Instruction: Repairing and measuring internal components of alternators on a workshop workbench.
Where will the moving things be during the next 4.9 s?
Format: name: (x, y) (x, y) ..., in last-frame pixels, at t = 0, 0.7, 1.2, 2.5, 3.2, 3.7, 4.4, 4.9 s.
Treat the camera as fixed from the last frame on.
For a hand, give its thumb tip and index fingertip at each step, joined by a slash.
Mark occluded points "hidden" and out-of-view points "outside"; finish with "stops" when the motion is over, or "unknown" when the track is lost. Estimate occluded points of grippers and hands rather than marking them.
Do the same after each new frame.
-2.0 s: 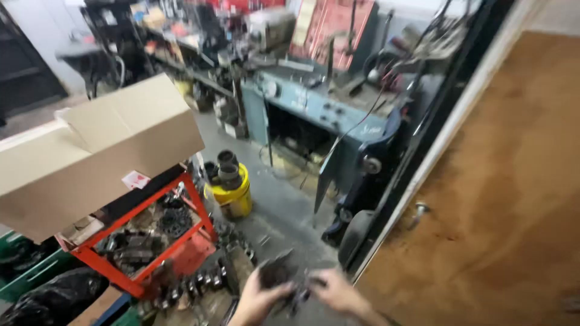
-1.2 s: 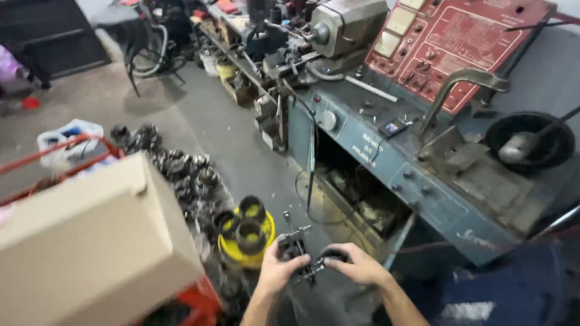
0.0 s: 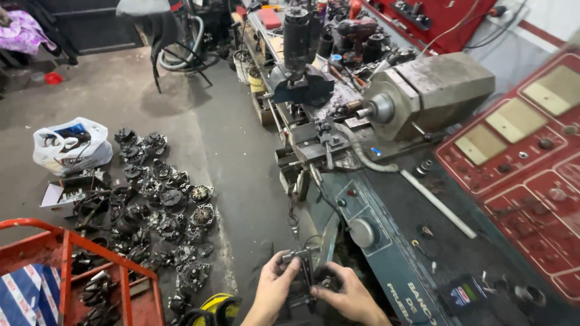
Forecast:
black bearing puller with T-handle: (303, 274) (220, 156) (234, 83) (253, 19) (307, 2) (309, 3) (313, 4) (315, 8)
left hand: (296, 264)/(298, 255) (207, 159)/(222, 159) (229, 77)/(236, 77) (244, 22)/(261, 17) outside outside (294, 6)/(303, 2) (293, 7)/(302, 3)
right hand: (315, 292)/(314, 277) (221, 153)/(221, 150) (250, 81)/(250, 80) (244, 25)/(265, 20) (292, 34)/(312, 17) (294, 35)/(309, 26) (298, 26)/(315, 16) (305, 31)/(312, 29)

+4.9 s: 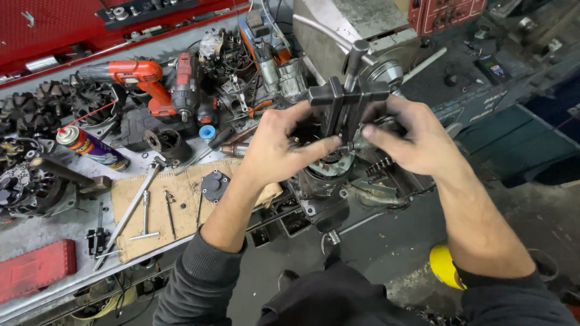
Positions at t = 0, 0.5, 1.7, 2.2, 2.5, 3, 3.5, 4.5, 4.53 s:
black bearing puller with T-handle: (346, 100) (332, 91) (347, 102) (348, 102) (343, 99) (349, 96) (351, 98) (340, 103) (339, 102)
left hand: (332, 145)/(327, 123) (333, 138)/(320, 118) (336, 147)/(328, 121) (337, 146)/(327, 125) (337, 143)/(326, 126) (339, 141)/(330, 121) (339, 139)/(330, 114) (330, 154)/(332, 109) (329, 154)/(332, 109)
right hand: (370, 136)/(366, 122) (363, 146)/(357, 138) (339, 161)/(350, 128) (365, 130)/(362, 124) (359, 124)/(354, 132) (363, 142)/(368, 118) (357, 145)/(361, 138) (356, 149)/(360, 124) (355, 151)/(360, 124)

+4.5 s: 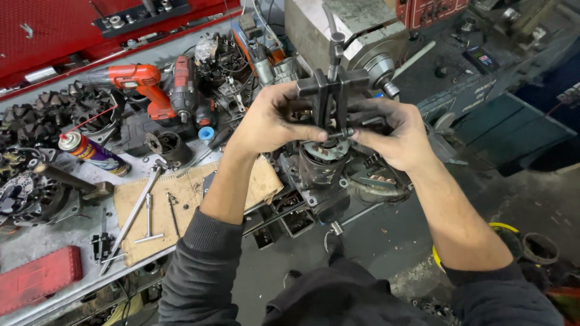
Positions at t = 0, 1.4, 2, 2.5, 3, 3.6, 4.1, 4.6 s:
black bearing puller with T-handle: (332, 91) (340, 93) (335, 87) (343, 97) (334, 109) (333, 103) (331, 92) (330, 91)
silver socket: hidden hidden hidden hidden hidden (251, 226) (331, 116) (331, 113)
left hand: (325, 142)/(325, 97) (330, 138)/(337, 97) (332, 97)/(320, 59) (340, 109)/(336, 68) (327, 128)/(326, 87) (336, 118)/(331, 81) (312, 109)/(334, 71) (354, 141)/(331, 78)
right hand: (350, 139)/(353, 113) (356, 120)/(354, 113) (377, 198)/(371, 190) (236, 195)/(238, 188) (229, 183)/(229, 176) (244, 234)/(247, 219) (323, 132)/(343, 116) (350, 125)/(339, 118)

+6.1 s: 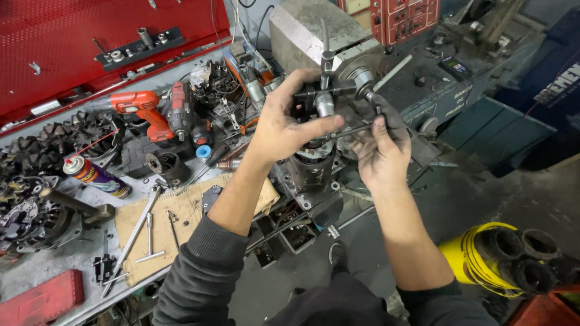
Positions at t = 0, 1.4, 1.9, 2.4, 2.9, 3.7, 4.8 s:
right hand: (379, 117)/(375, 102) (367, 133)/(370, 116) (364, 134)/(360, 127) (366, 119)/(369, 95) (362, 134)/(356, 116) (371, 111)/(360, 116) (365, 123)/(362, 112)

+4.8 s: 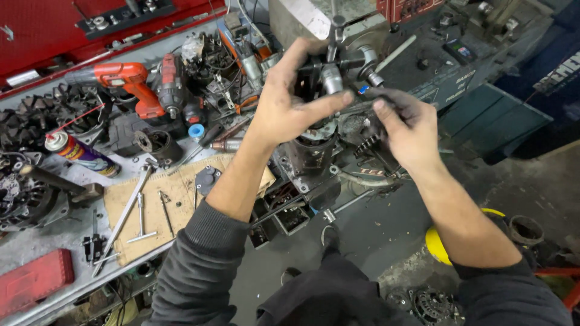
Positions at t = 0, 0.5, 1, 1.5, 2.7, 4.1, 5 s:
black bearing puller with T-handle: (330, 65) (330, 68) (330, 70) (336, 70) (340, 65) stops
silver socket: (332, 79) (331, 81) (332, 86) (338, 86) stops
thin dark hex key: (359, 110) (361, 113) (361, 115) (367, 115) (365, 99) (366, 101) (366, 107)
left hand: (350, 103)/(335, 50) (347, 105)/(330, 53) (347, 110)/(331, 54) (350, 109)/(337, 57) (353, 109)/(336, 54) stops
right hand: (376, 106)/(373, 94) (392, 125)/(383, 104) (382, 122)/(380, 104) (390, 94)/(383, 114) (386, 91)/(386, 84) (389, 105)/(380, 68) (384, 104)/(372, 108)

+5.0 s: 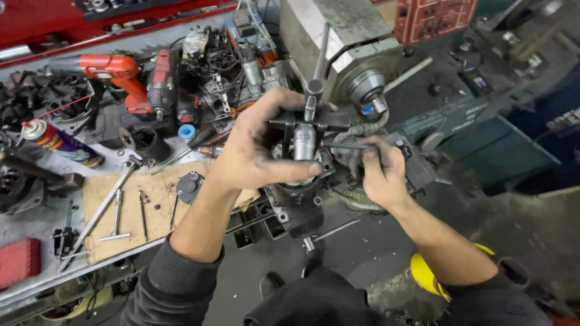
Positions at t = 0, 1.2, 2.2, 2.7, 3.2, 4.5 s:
black bearing puller with T-handle: (308, 122) (307, 126) (303, 124) (298, 128) (314, 121) (323, 116)
thin dark hex key: (346, 147) (339, 171) (335, 163) (335, 167) (340, 157) hidden
left hand: (317, 173)/(310, 110) (319, 175)/(311, 111) (317, 174)/(307, 110) (311, 178)/(302, 114) (296, 158)/(301, 103) (293, 137)/(283, 114)
right hand: (364, 150)/(354, 148) (371, 168)/(356, 156) (338, 171)/(342, 160) (336, 171)/(340, 162) (368, 153)/(367, 141) (367, 114)/(350, 86)

